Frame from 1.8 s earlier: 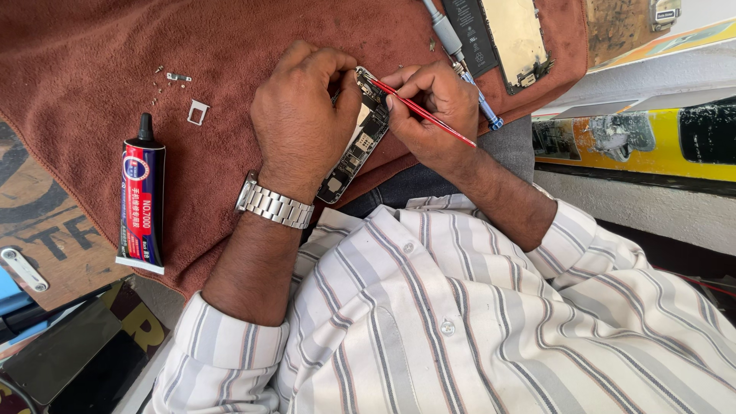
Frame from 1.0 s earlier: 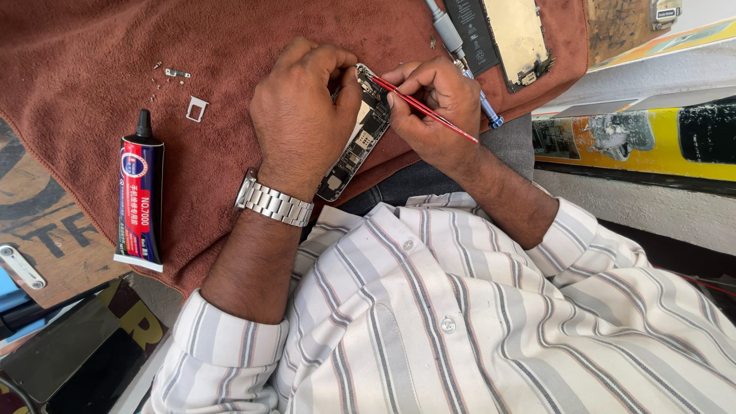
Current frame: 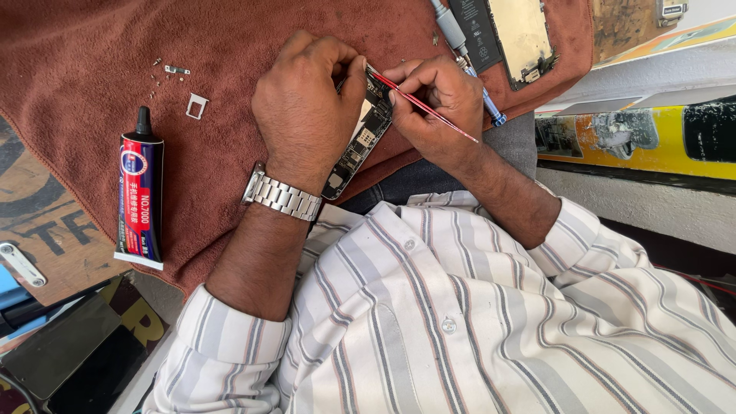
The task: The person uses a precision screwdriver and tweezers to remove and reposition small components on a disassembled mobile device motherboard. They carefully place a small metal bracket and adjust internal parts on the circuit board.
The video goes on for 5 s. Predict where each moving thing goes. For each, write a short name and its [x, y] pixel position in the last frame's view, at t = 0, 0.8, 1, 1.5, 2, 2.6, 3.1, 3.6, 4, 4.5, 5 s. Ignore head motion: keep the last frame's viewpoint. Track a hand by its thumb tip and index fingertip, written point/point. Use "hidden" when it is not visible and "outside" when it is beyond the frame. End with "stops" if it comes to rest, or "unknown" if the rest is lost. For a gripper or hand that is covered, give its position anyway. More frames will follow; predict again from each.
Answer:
red tweezers: [423, 107] [424, 108] [425, 108] [424, 106] [432, 108] [437, 101] [448, 91] [439, 100] [438, 100] [448, 91] [446, 90]
left hand: [362, 59]/[346, 62] [360, 59]/[346, 64] [356, 57]/[345, 62] [355, 57]/[344, 63] [355, 57]/[344, 60] [356, 56]/[345, 58] [360, 81]/[354, 58] [360, 78]/[353, 60] [362, 68]/[350, 62] [360, 82]/[360, 67] [364, 80]/[360, 69]
right hand: [392, 92]/[403, 86] [392, 93]/[404, 88] [393, 91]/[405, 86] [390, 91]/[403, 85] [398, 92]/[410, 87] [402, 84]/[418, 79] [414, 79]/[430, 75] [407, 88]/[419, 81] [404, 87]/[415, 81] [413, 81]/[428, 76] [411, 82]/[426, 73]

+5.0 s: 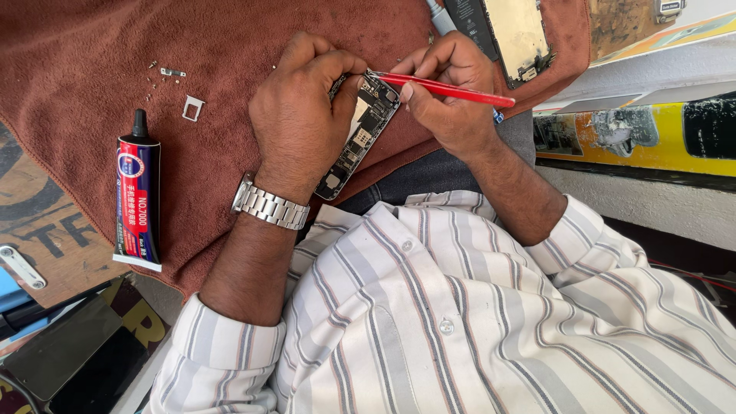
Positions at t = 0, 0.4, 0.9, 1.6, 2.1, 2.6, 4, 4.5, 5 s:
left hand: [361, 80]/[357, 69] [360, 79]/[358, 70] [363, 83]/[353, 75] [361, 83]/[351, 77] [359, 84]/[354, 64] [362, 83]/[356, 71] [356, 81]/[347, 78] [353, 81]/[346, 79] [351, 83]/[347, 72]
right hand: [408, 81]/[424, 73] [406, 84]/[423, 75] [408, 87]/[424, 78] [405, 88]/[421, 78] [405, 86]/[420, 78] [408, 85]/[423, 78] [403, 95]/[412, 89] [402, 98]/[411, 90] [408, 84]/[419, 79]

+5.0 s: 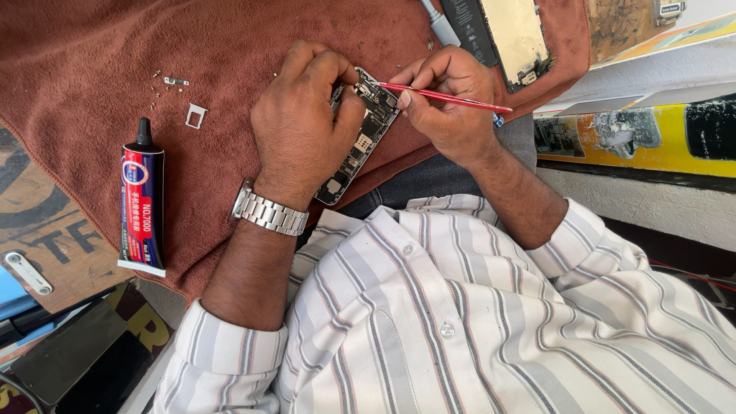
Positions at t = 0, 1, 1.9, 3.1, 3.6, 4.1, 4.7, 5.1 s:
red tweezers: [444, 98] [424, 115] [421, 119] [441, 97] stops
left hand: [351, 90]/[346, 79] [355, 100]/[348, 90] [353, 99]/[346, 92] [364, 96]/[353, 87] [364, 99]/[354, 88] [360, 92]/[352, 85] [356, 99]/[354, 87] [355, 99]/[349, 80]
right hand: [407, 90]/[418, 85] [394, 113]/[402, 105] [388, 113]/[398, 108] [406, 95]/[419, 87] [409, 91]/[423, 84] [406, 98]/[419, 89] [403, 99]/[414, 92] [407, 93]/[423, 85]

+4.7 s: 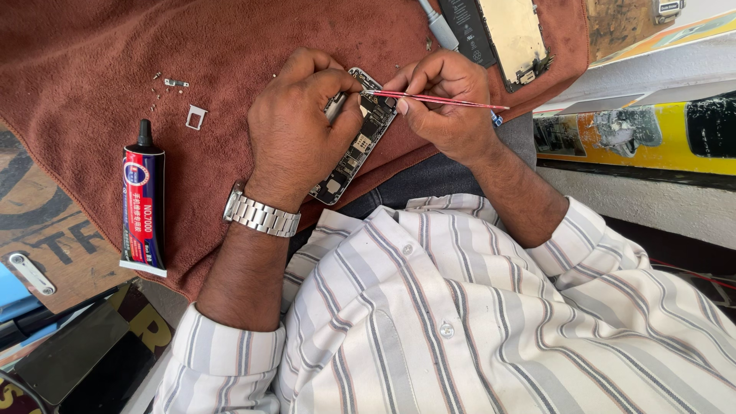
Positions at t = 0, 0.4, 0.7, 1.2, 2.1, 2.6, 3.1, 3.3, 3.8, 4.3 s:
red tweezers: [439, 100] [443, 98] [437, 105] [431, 115] [434, 109] [430, 111] [436, 115] [428, 122] [424, 125] [443, 102]
left hand: [355, 100]/[353, 88] [353, 100]/[348, 81] [351, 101]/[348, 74] [355, 105]/[350, 94] [355, 104]/[349, 94] [353, 106]/[346, 96] [351, 104]/[347, 82] [352, 105]/[347, 90] stops
right hand: [402, 99]/[412, 93] [406, 93]/[422, 86] [400, 96]/[416, 88] [398, 113]/[407, 102] [399, 108]/[408, 100] [398, 111]/[408, 101] [400, 110]/[412, 101] [393, 115]/[406, 106] [389, 115]/[403, 110] [403, 96]/[416, 87]

